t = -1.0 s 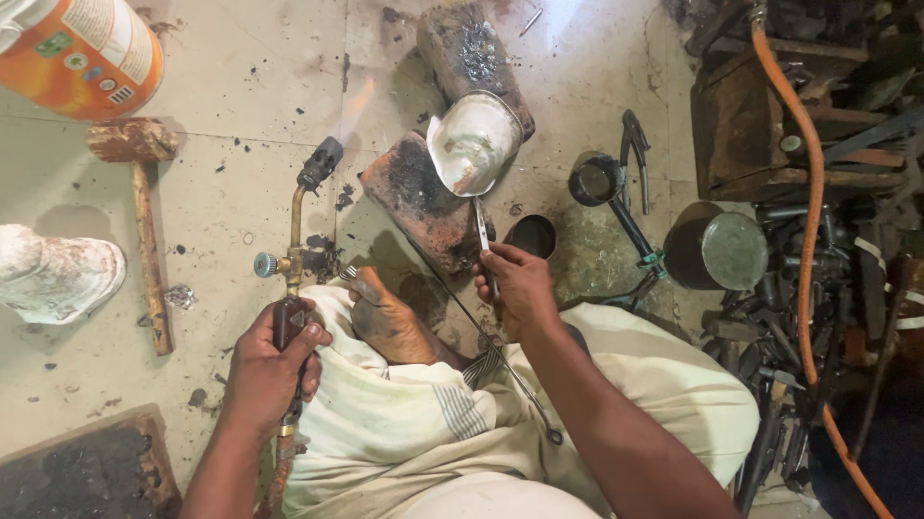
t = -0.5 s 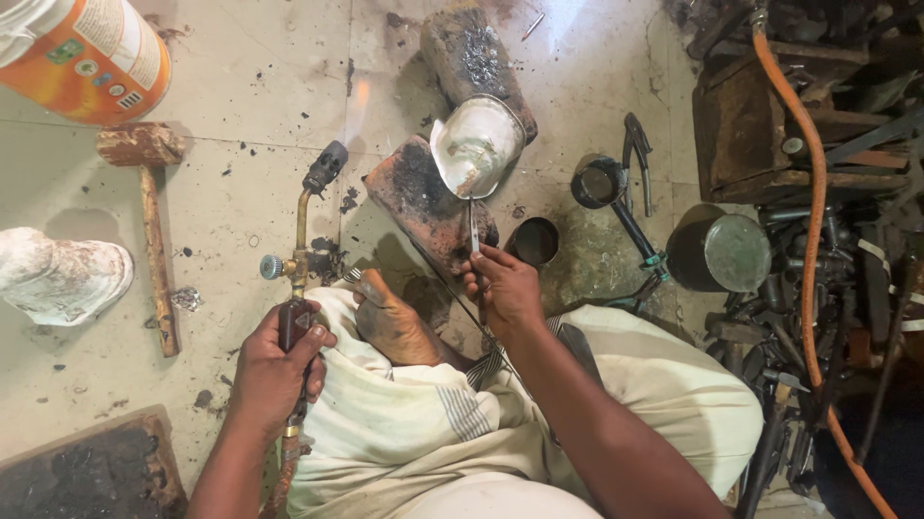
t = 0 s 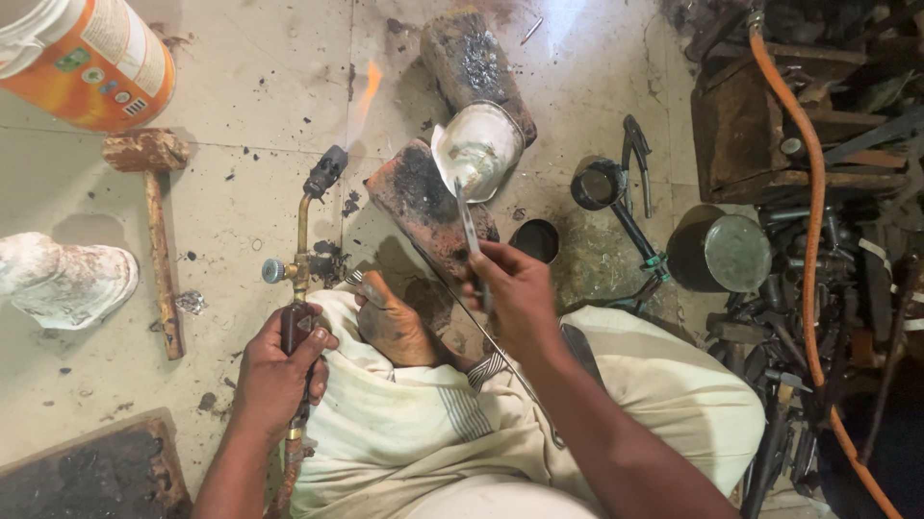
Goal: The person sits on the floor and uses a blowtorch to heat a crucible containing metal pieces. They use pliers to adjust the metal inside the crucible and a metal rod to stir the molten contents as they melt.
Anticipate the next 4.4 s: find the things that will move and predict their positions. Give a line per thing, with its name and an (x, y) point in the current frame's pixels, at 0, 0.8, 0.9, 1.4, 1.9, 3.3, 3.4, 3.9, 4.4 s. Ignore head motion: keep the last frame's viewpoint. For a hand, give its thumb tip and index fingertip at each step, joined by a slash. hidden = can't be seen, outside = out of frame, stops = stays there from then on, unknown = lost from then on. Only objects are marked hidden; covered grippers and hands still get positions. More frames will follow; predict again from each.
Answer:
brass blowtorch with dark handle: (300, 272) (330, 280) (341, 274) (365, 263) (359, 273) (370, 265) stops
metal tweezers: (472, 238) (538, 185) (533, 190) (533, 211) (527, 194) (513, 244) (518, 240) (532, 183) (516, 203)
white cup-shaped crucible: (478, 151) (473, 151) (470, 153) (474, 155) (470, 154) (469, 154) (469, 154) (468, 156) (460, 158)
left hand: (325, 329)/(321, 314) (340, 359)/(335, 346) (352, 350)/(347, 334) (376, 330)/(367, 324) (367, 335)/(358, 325) (375, 320)/(367, 317) (375, 319)/(361, 320) (380, 327)/(369, 323) (380, 319)/(368, 319)
right hand: (479, 259)/(473, 247) (552, 198)/(547, 186) (552, 208)/(544, 193) (551, 218)/(545, 209) (541, 208)/(536, 193) (523, 247)/(517, 236) (544, 251)/(533, 238) (552, 203)/(542, 186) (533, 211)/(525, 200)

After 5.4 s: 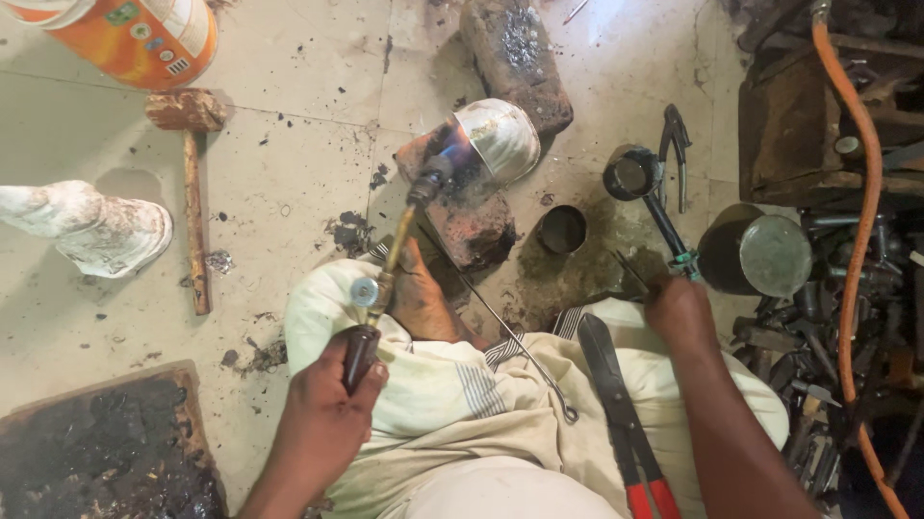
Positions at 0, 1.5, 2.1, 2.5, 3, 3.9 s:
brass blowtorch with dark handle: (383, 288) (314, 268) (310, 265) (314, 266) (331, 256) (331, 255)
metal tweezers: (638, 277) (660, 183) (666, 185) (681, 176) (587, 131) (526, 118)
left hand: (386, 364)/(376, 338) (339, 324)/(332, 301) (326, 329)/(320, 308) (332, 330)/(328, 309) (349, 318)/(347, 306) (348, 318)/(346, 302)
right hand: (647, 285)/(644, 277) (668, 187)/(674, 178) (677, 195)/(681, 183) (697, 188)/(699, 173) (628, 141)/(609, 130) (561, 119)/(546, 115)

